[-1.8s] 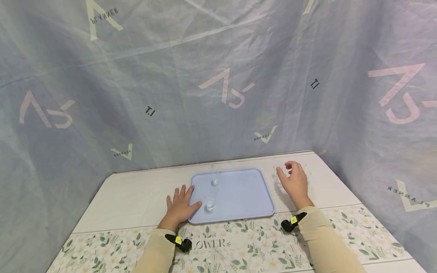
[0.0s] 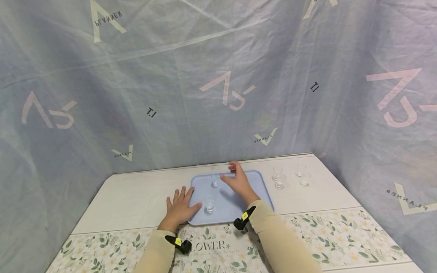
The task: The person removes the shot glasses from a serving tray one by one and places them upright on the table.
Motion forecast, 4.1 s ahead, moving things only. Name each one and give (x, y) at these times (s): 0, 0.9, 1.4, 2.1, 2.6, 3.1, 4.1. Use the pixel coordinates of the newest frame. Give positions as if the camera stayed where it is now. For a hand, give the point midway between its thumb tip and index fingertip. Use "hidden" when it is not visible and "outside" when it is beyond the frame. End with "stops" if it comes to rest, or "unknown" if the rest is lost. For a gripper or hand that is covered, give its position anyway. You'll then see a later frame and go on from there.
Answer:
clear shot glass: (215, 180) (216, 181) (218, 181) (236, 185) (254, 188) (282, 190) (310, 191)
right hand: (225, 170) (215, 178) (217, 178) (235, 179) (254, 182) (282, 186) (313, 186)

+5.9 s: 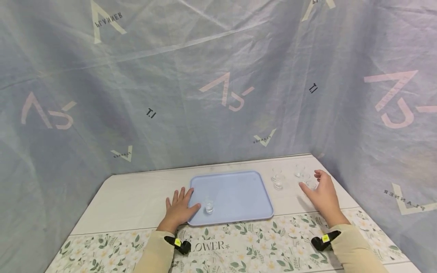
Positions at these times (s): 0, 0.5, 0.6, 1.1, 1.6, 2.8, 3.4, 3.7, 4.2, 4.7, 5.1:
clear shot glass: (209, 206) (209, 206) (209, 206) (209, 206) (209, 206) (209, 206) (209, 206) (208, 203) (210, 202) (224, 198) (240, 195)
right hand: (310, 178) (292, 168) (288, 168) (266, 169) (247, 175) (213, 193) (207, 200) (207, 203) (209, 203) (221, 198) (239, 194)

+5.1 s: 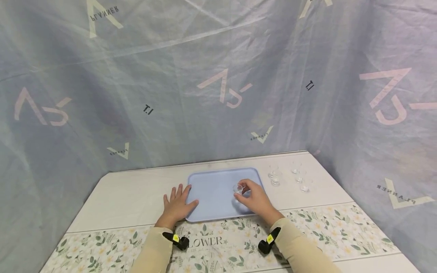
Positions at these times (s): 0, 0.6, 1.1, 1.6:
clear shot glass: (238, 192) (259, 189) (277, 186) (283, 186)
right hand: (237, 191) (257, 188) (275, 185) (283, 185)

